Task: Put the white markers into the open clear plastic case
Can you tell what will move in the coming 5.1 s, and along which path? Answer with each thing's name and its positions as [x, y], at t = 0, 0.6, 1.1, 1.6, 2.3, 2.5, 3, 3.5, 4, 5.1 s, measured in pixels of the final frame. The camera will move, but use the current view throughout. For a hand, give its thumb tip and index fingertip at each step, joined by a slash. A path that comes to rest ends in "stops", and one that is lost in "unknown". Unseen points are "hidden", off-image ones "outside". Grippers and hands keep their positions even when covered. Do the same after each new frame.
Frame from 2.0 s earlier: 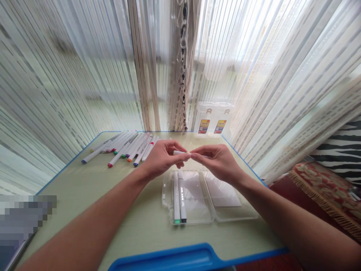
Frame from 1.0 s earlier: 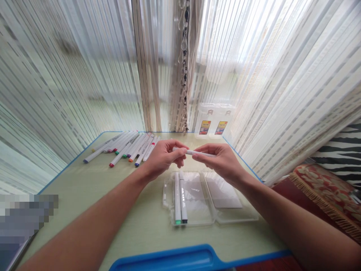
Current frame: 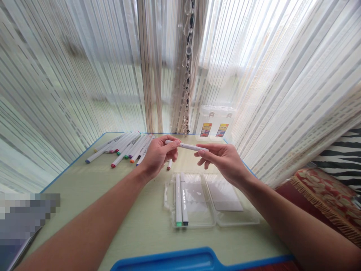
white marker with green band: [187, 146] [185, 144] [186, 146] [187, 144] [193, 140] [193, 139] [193, 144] [195, 153] [192, 145] [194, 143]
left hand: [182, 142]/[179, 145] [179, 140]/[176, 143] [181, 142]/[179, 144] [179, 140]/[178, 143] [173, 136]/[182, 137] [174, 137]/[184, 136] [184, 143]/[184, 143] [196, 153]/[190, 155] [180, 140]/[184, 143] [181, 143]/[186, 139]
right hand: [200, 152]/[195, 147] [207, 146]/[196, 143] [203, 148]/[199, 147] [204, 148]/[200, 144] [211, 138]/[206, 141] [211, 138]/[206, 140] [206, 143]/[206, 145] [199, 151]/[199, 155] [212, 141]/[202, 142] [209, 141]/[206, 142]

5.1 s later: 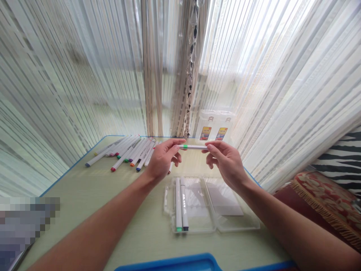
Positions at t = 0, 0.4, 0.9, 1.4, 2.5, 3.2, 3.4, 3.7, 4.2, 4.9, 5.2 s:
white marker with green band: [194, 147] [195, 145] [196, 149] [197, 157] [199, 147] [198, 148] [196, 150] [196, 150] [195, 153] [193, 156] [190, 151]
left hand: [181, 147]/[186, 143] [182, 147]/[186, 142] [188, 149]/[188, 148] [196, 160]/[185, 160] [187, 147]/[193, 145] [189, 152]/[192, 148] [187, 149]/[189, 150] [189, 155]/[188, 151] [192, 156]/[186, 155] [193, 155]/[184, 158] [186, 148]/[181, 153]
right hand: [209, 145]/[206, 146] [212, 142]/[208, 143] [206, 147]/[206, 147] [198, 161]/[208, 158] [212, 142]/[209, 145] [212, 142]/[209, 145] [211, 143]/[207, 147] [211, 144]/[206, 148] [205, 150]/[203, 152] [201, 153]/[199, 156] [208, 147]/[199, 148]

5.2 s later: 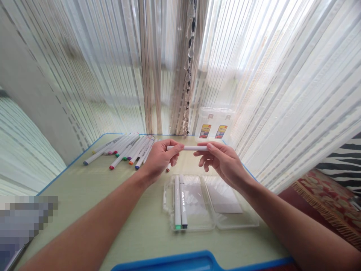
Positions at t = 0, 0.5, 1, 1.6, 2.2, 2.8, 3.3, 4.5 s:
white marker with green band: [189, 148] [193, 145] [195, 144] [194, 147] [195, 157] [195, 152] [195, 148] [198, 146]
left hand: [185, 146]/[181, 151] [179, 139]/[184, 143] [179, 142]/[186, 141] [185, 147]/[184, 147] [196, 159]/[188, 159] [194, 152]/[187, 159] [187, 145]/[184, 154] [186, 149]/[187, 149]
right hand: [207, 144]/[199, 146] [211, 140]/[202, 143] [212, 139]/[206, 142] [211, 141]/[205, 145] [197, 159]/[200, 157] [206, 147]/[200, 149] [214, 140]/[203, 143] [214, 137]/[207, 142]

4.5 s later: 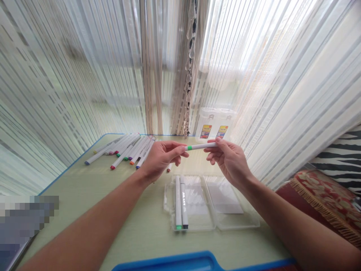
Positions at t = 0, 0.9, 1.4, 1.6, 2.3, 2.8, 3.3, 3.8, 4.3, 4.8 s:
white marker with green band: [199, 147] [193, 151] [193, 157] [194, 156] [189, 148] [194, 144] [192, 145] [190, 152] stops
left hand: [186, 149]/[188, 149] [189, 153]/[184, 153] [198, 160]/[184, 162] [197, 157]/[185, 160] [184, 143]/[183, 147] [184, 135]/[186, 142] [179, 141]/[182, 144] [178, 148]/[180, 150] stops
right hand: [215, 138]/[208, 142] [206, 146]/[203, 150] [197, 161]/[204, 160] [198, 157]/[203, 158] [208, 146]/[200, 145] [211, 141]/[203, 145] [208, 141]/[203, 145] [202, 145]/[199, 150] [203, 145]/[199, 149] [205, 144]/[200, 148]

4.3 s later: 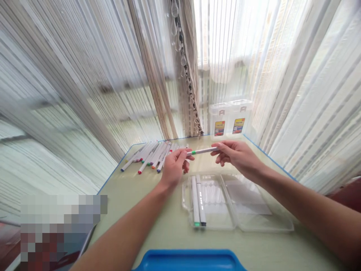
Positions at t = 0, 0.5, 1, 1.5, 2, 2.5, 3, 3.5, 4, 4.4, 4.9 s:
white marker with green band: [202, 151] [202, 151] [200, 153] [199, 157] [204, 162] [201, 157] [198, 154] [201, 151] [204, 149] [207, 149] [209, 151]
left hand: [188, 151]/[192, 152] [188, 153]/[192, 151] [193, 154]/[189, 157] [198, 158]/[192, 160] [207, 165]/[209, 163] [202, 159]/[202, 155] [195, 153]/[197, 155] [186, 150]/[191, 152] [192, 152]/[194, 148] [196, 157]/[199, 151] [201, 163]/[202, 152]
right hand: [212, 143]/[211, 148] [214, 143]/[212, 147] [212, 145]/[210, 150] [209, 153]/[210, 154] [204, 162]/[208, 165] [214, 148]/[208, 153] [217, 145]/[209, 149] [218, 141]/[216, 145] stops

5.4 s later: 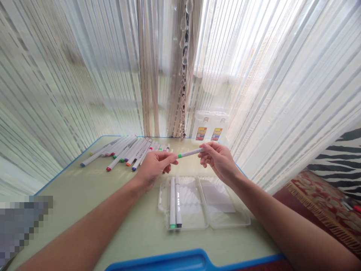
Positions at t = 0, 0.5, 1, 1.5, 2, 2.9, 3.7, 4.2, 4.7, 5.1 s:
white marker with green band: [189, 154] [186, 159] [183, 165] [188, 152] [190, 161] [189, 159] [180, 152] [183, 157] [186, 165] [186, 166]
left hand: [179, 156]/[178, 159] [185, 160]/[171, 168] [189, 166]/[178, 175] [182, 158]/[182, 155] [194, 170]/[194, 161] [193, 165]/[192, 157] [169, 140]/[167, 149] [176, 150]/[174, 149] [181, 155]/[182, 154] [178, 156]/[181, 155]
right hand: [203, 144]/[201, 149] [197, 152]/[196, 158] [187, 168]/[185, 164] [200, 147]/[198, 149] [194, 152]/[192, 155] [192, 156]/[189, 160] [192, 155]/[190, 164] [192, 169]/[186, 158] [195, 176]/[187, 167] [196, 178]/[187, 167]

